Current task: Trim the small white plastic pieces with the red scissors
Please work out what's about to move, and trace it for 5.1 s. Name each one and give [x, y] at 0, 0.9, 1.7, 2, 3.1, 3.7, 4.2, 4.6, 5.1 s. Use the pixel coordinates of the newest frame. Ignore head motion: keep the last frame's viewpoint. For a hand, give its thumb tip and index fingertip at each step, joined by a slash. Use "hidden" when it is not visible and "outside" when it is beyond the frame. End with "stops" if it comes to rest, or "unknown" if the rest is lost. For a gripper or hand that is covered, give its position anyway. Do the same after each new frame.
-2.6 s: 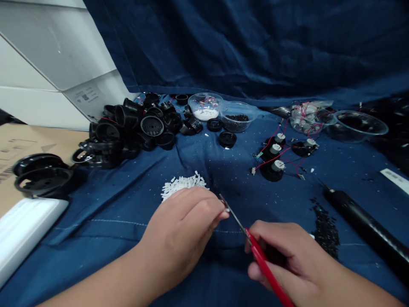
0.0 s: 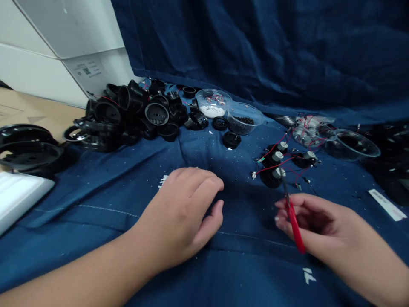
red-handled scissors: [291, 211] [262, 227] [257, 250] [257, 253] stops
left hand: [218, 203]/[223, 193] [235, 246]/[237, 249] [220, 213]/[226, 213] [221, 216]/[228, 214] [223, 215]/[229, 215] [223, 217]/[228, 214] [223, 217]/[226, 217] [223, 216]/[227, 218] [224, 218]/[229, 221]
right hand: [279, 223]/[279, 210] [239, 247]/[243, 230] [250, 289]/[251, 266] [253, 287]/[250, 270] [247, 279]/[256, 273] [251, 282]/[248, 268] [248, 287]/[248, 272] [252, 289]/[246, 269] [255, 294]/[245, 269]

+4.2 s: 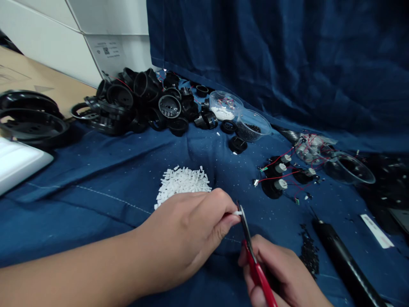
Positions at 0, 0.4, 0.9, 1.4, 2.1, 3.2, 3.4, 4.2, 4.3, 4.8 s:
left hand: [231, 219]/[233, 220] [231, 218]/[234, 220] [232, 220]/[236, 224] [228, 217]/[235, 224] [232, 219]/[237, 222] [231, 218]/[236, 222] [231, 220]/[235, 224] [232, 225]/[231, 232] stops
right hand: [249, 296]/[244, 280] [252, 298]/[242, 277] [255, 304]/[240, 277] [251, 298]/[247, 284] outside/[242, 283] [239, 300]/[238, 278] [229, 298]/[232, 267] [243, 298]/[240, 283] [242, 297]/[244, 286] [249, 296]/[248, 287]

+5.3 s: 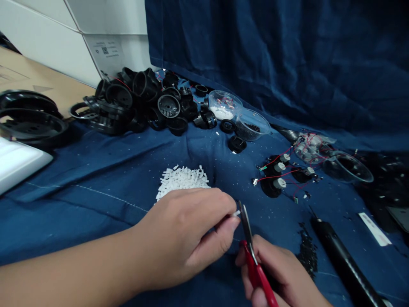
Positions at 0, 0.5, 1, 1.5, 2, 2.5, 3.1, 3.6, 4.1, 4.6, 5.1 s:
small white plastic piece: [236, 213] [237, 214] [235, 212] [235, 211] [235, 210] [235, 207] stops
left hand: [232, 222]/[231, 227] [233, 222]/[232, 227] [232, 219]/[233, 226] [231, 220]/[231, 226] [229, 220]/[226, 226] [233, 218]/[227, 224] [224, 215]/[220, 226] [222, 213]/[222, 219] [220, 214]/[220, 222] [223, 212]/[222, 222] [221, 213]/[223, 221]
right hand: [253, 296]/[242, 278] [242, 294]/[248, 286] [240, 292]/[251, 288] [236, 284]/[250, 283] [239, 280]/[252, 282] [237, 275]/[259, 281] [240, 275]/[260, 282] [240, 277]/[264, 283] [240, 284]/[260, 284] [240, 281]/[261, 284] [239, 280]/[261, 284]

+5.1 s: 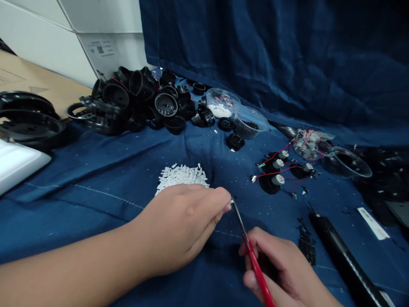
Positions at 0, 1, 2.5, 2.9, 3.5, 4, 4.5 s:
small white plastic piece: [231, 201] [233, 204] [234, 207] [235, 211] [235, 215] [232, 212] [231, 208]
left hand: [218, 210]/[220, 217] [220, 212]/[222, 219] [230, 215]/[226, 217] [232, 219]/[224, 224] [231, 223]/[221, 230] [227, 221]/[220, 227] [227, 218]/[218, 227]
right hand: [237, 275]/[258, 278] [228, 273]/[243, 259] [251, 285]/[250, 273] [245, 282]/[255, 280] [233, 271]/[251, 276] [234, 281]/[257, 280] [235, 273]/[257, 284]

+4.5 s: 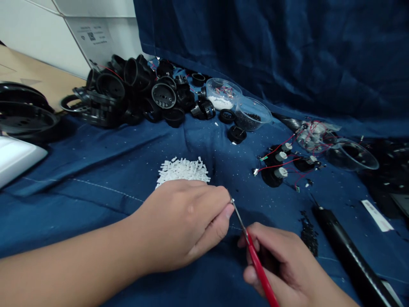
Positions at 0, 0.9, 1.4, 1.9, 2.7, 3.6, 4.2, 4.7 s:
red-handled scissors: [251, 246] [255, 245] [255, 246] [255, 244] [348, 198] [323, 236] [295, 240] [287, 238]
left hand: [228, 211]/[219, 219] [225, 207]/[220, 217] [224, 206]/[221, 215] [226, 206]/[222, 214] [210, 188]/[208, 185] [210, 188]/[210, 181] [212, 194]/[213, 187] [212, 195]/[212, 191]
right hand: [236, 265]/[258, 275] [240, 263]/[258, 270] [242, 261]/[257, 275] [247, 258]/[255, 267] [335, 203]/[306, 195] [317, 247]/[313, 232] [302, 250]/[296, 234] [298, 250]/[286, 232]

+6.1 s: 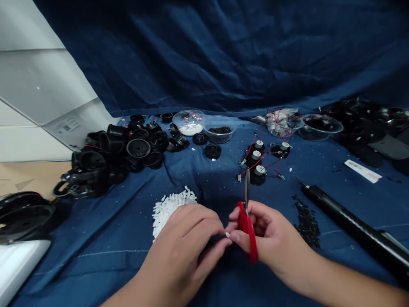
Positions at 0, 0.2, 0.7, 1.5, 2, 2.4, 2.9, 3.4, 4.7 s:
red-handled scissors: [246, 217] [246, 214] [244, 220] [248, 215] [247, 215] [250, 224] [240, 249] [242, 251] [243, 251]
small white plastic piece: [228, 235] [230, 230] [232, 235] hidden hidden [212, 210] [213, 216] stops
left hand: [224, 237]/[228, 237] [223, 236]/[232, 235] [226, 239]/[235, 242] [226, 244]/[236, 246] [226, 240]/[240, 233] [210, 217]/[214, 216] [210, 219]/[211, 219] [211, 221]/[212, 224] [210, 221]/[212, 225]
right hand: [224, 238]/[231, 222] [226, 239]/[231, 220] [226, 246]/[232, 228] [230, 247]/[232, 226] [229, 250]/[232, 224] [241, 222]/[235, 240] [225, 281]/[247, 275] [232, 282]/[245, 276] [232, 282]/[246, 278]

